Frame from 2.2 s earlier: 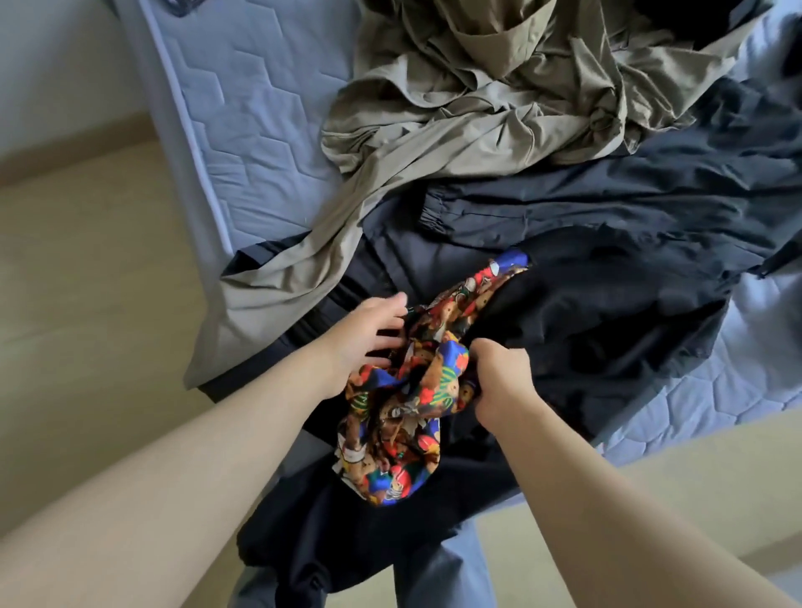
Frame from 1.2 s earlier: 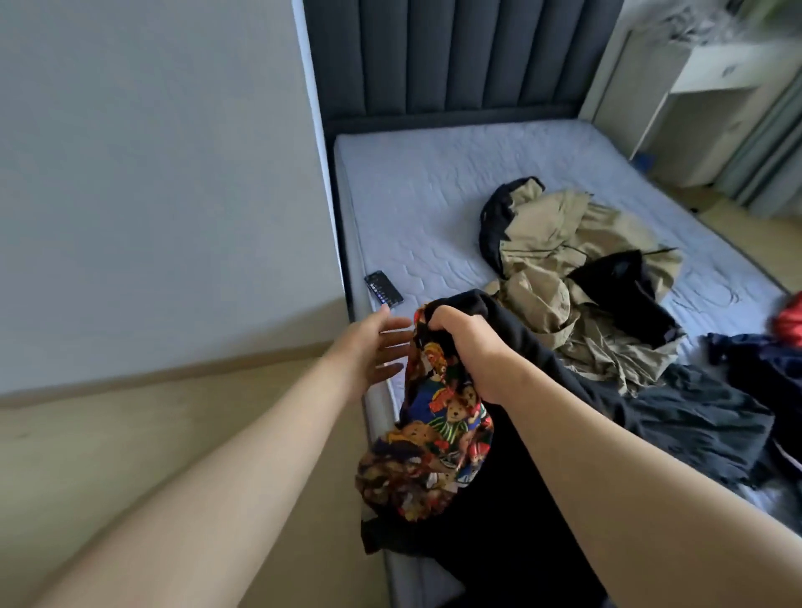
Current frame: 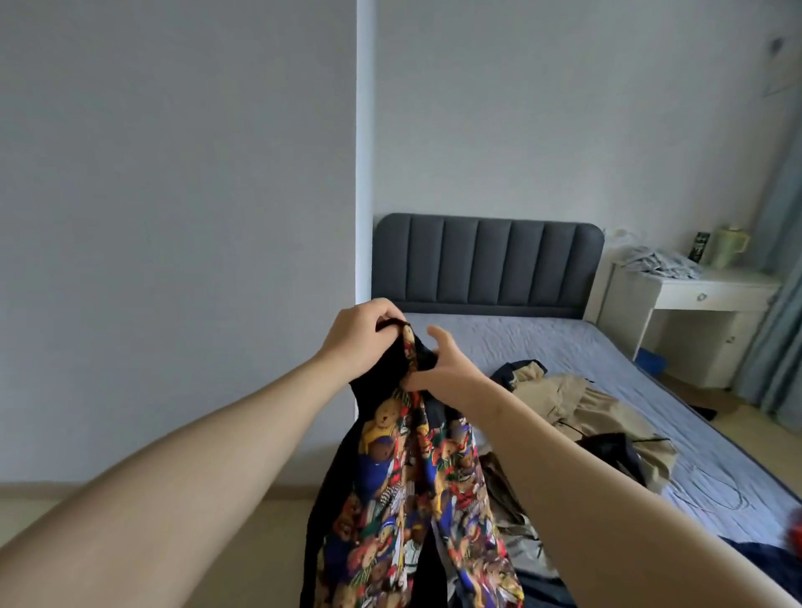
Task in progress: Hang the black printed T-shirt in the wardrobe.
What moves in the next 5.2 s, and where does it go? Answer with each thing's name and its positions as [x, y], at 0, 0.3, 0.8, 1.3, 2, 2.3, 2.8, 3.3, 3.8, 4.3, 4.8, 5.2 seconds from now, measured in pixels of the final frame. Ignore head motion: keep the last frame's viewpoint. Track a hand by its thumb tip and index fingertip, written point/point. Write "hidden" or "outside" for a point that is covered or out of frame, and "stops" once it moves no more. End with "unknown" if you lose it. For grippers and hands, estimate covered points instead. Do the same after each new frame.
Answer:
black T-shirt with teddy bear print: [395, 483] [345, 478] [163, 447] outside outside outside outside outside outside outside outside outside
left hand: [393, 321]/[405, 321] [360, 300]/[348, 287] [86, 251]/[96, 262] outside outside outside outside outside unknown
right hand: [401, 381]/[420, 330] [364, 333]/[371, 327] [188, 300]/[182, 275] outside outside outside outside outside outside outside outside outside

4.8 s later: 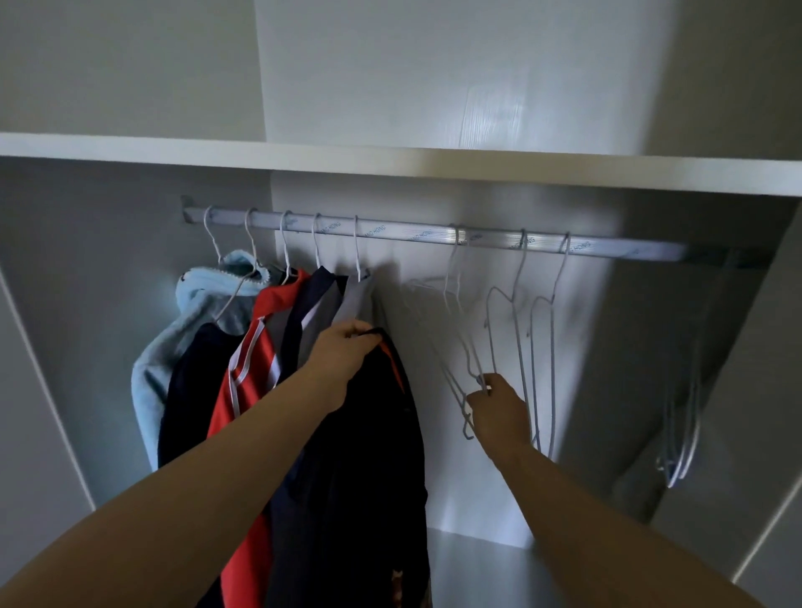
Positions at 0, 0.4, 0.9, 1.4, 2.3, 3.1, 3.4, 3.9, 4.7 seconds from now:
black T-shirt with teddy bear print: [367, 483] [356, 463] [340, 461] [328, 452] [320, 438] [316, 465] [313, 482] [337, 511] [339, 511]
white wire hanger: [461, 357] [465, 363] [471, 345] [452, 338] [442, 342] [427, 388] [441, 428] [472, 462] [487, 461]
left hand: [379, 336]/[379, 336] [375, 330]/[374, 327] [355, 327]/[354, 329] [337, 327]/[340, 329] [322, 323]/[324, 324] [323, 335]/[325, 337] [320, 354]/[329, 349] [352, 390]/[356, 390] [362, 380]/[359, 385]
right hand: [480, 391]/[471, 377] [475, 386]/[470, 363] [449, 367]/[462, 369] [416, 351]/[436, 326] [445, 352]/[455, 342] [409, 376]/[420, 389] [412, 395]/[431, 409] [462, 392]/[447, 426] [501, 421]/[500, 442]

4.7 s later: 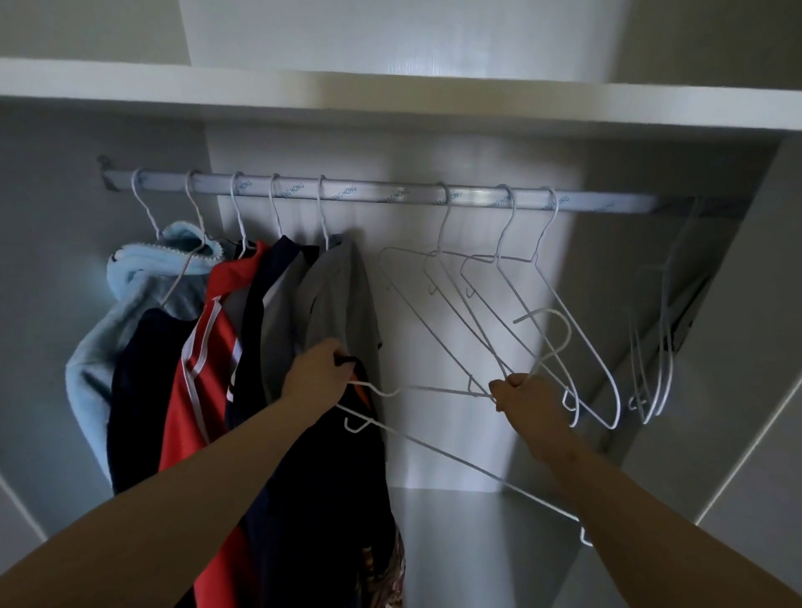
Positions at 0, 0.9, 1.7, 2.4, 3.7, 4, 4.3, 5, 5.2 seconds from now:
black T-shirt with teddy bear print: [338, 495] [385, 533] [352, 556] [296, 529] outside outside outside outside outside
white wire hanger: [482, 424] [520, 479] [479, 479] [400, 367] [472, 429] [406, 487] [325, 439] [205, 437] [190, 435]
left hand: [348, 357]/[345, 362] [405, 404]/[408, 401] [428, 444]/[424, 434] [341, 363]/[345, 362] [374, 423]/[379, 424] [289, 459]/[303, 495] [202, 442]/[217, 451] [138, 383]/[133, 424] [112, 389]/[105, 434]
right hand: [496, 384]/[499, 405] [502, 433]/[507, 457] [463, 392]/[455, 439] [341, 492]/[365, 471] outside [522, 564]/[565, 594] [580, 426]/[560, 400] [486, 414]/[492, 492] [472, 408]/[485, 491]

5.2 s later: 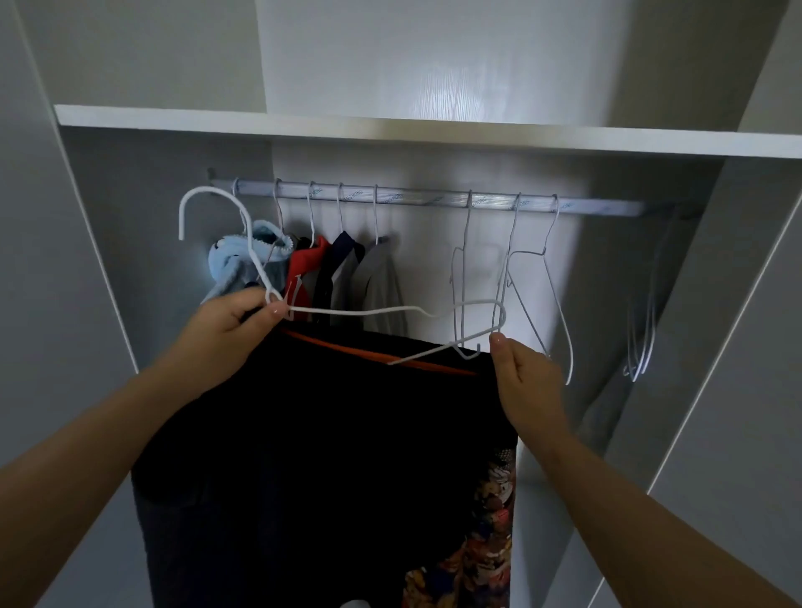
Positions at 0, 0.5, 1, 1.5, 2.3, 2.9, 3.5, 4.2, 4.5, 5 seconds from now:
black T-shirt with teddy bear print: [328, 474] [349, 507] [381, 521] [385, 513] [396, 520] [416, 508] [471, 568] [534, 579] [512, 551] [480, 559]
white wire hanger: [326, 332] [363, 371] [425, 380] [451, 381] [427, 377] [427, 370] [477, 451] [500, 446] [490, 433] [481, 459]
gray sweatshirt: [378, 288] [378, 288] [378, 288] [378, 288] [378, 288] [378, 288] [378, 288] [398, 372] [388, 358] [376, 371]
left hand: [282, 303]/[287, 323] [365, 362]/[356, 381] [421, 388]/[420, 387] [347, 376]/[345, 363] [400, 363]/[394, 370] [401, 360]/[395, 366] [420, 406]/[423, 406] [424, 394]/[435, 365] [424, 388]/[434, 355] [366, 418]/[375, 390]
right hand: [496, 331]/[505, 375] [403, 338]/[424, 380] [427, 348]/[424, 386] [436, 350]/[472, 396] [445, 362]/[457, 382] [518, 360]/[516, 374] [527, 450]/[538, 477] [548, 473]/[548, 480] [538, 460]/[534, 476] [521, 478]/[517, 494]

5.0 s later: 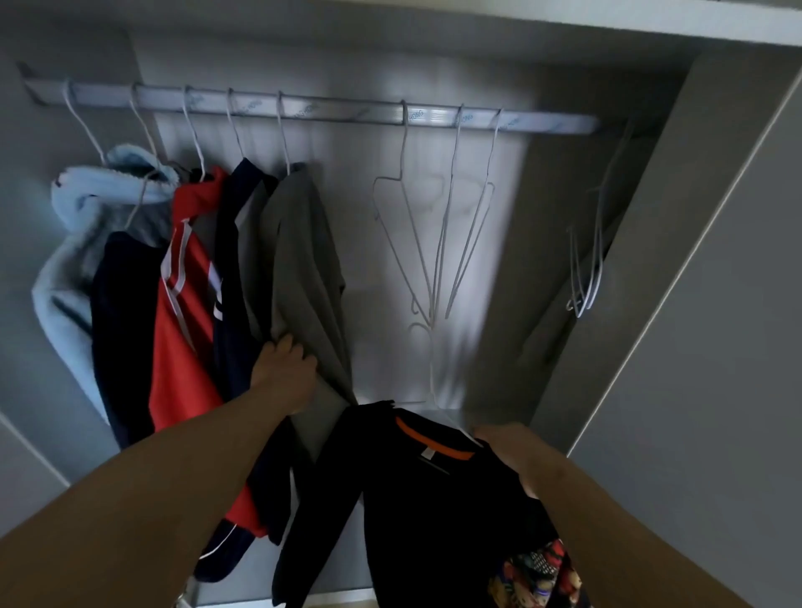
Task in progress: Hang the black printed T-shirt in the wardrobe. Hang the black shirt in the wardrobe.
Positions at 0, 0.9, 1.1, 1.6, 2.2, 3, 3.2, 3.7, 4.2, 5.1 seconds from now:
black T-shirt with teddy bear print: [432, 520] [402, 480] [396, 448] [408, 363] [405, 355] [391, 380] [388, 385] [366, 373] [364, 361] [364, 361]
white wire hanger: [430, 416] [384, 357] [367, 319] [364, 204] [348, 194] [335, 194] [337, 196] [337, 196] hidden hidden
gray sweatshirt: [307, 332] [286, 324] [281, 316] [291, 304] [289, 303] [301, 332] [302, 341] [288, 327] [288, 327] hidden
left hand: [298, 388]/[308, 354] [209, 419]/[203, 426] [256, 370]/[234, 380] [280, 231]/[288, 219] [272, 235]/[284, 228] [286, 244]/[283, 209] [289, 270]/[281, 252] [314, 449]/[315, 458] outside unknown
right hand: [471, 433]/[468, 448] [404, 380]/[408, 387] [375, 341]/[371, 348] [365, 234]/[361, 233] [348, 212]/[345, 220] [333, 236]/[327, 250] [334, 257]/[326, 276] [373, 453]/[363, 461] outside unknown

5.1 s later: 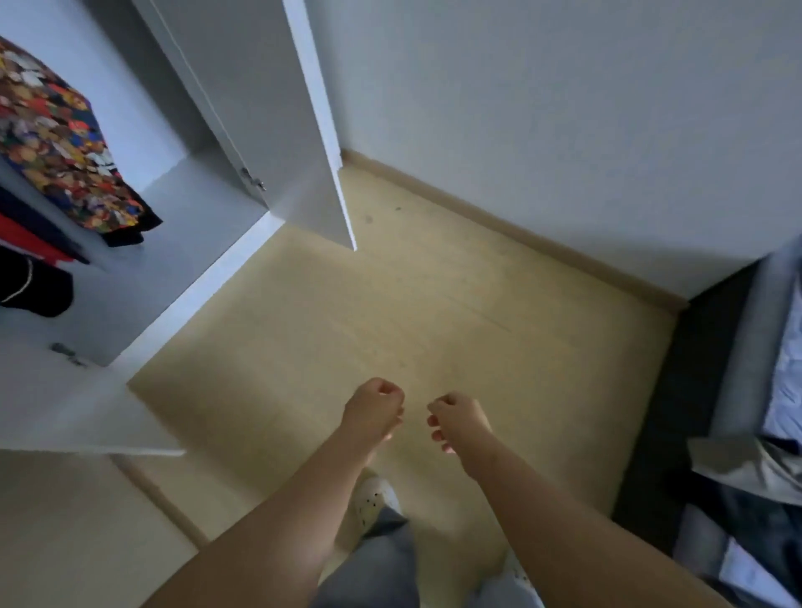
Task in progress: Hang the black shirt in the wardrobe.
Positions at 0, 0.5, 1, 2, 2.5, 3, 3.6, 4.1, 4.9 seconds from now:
charcoal black shirt: [752, 527] [752, 527] [752, 527] [752, 527] outside outside outside outside outside
left hand: [398, 393]/[404, 396] outside outside outside outside outside outside outside outside
right hand: [433, 407]/[429, 414] outside outside outside outside outside outside outside outside

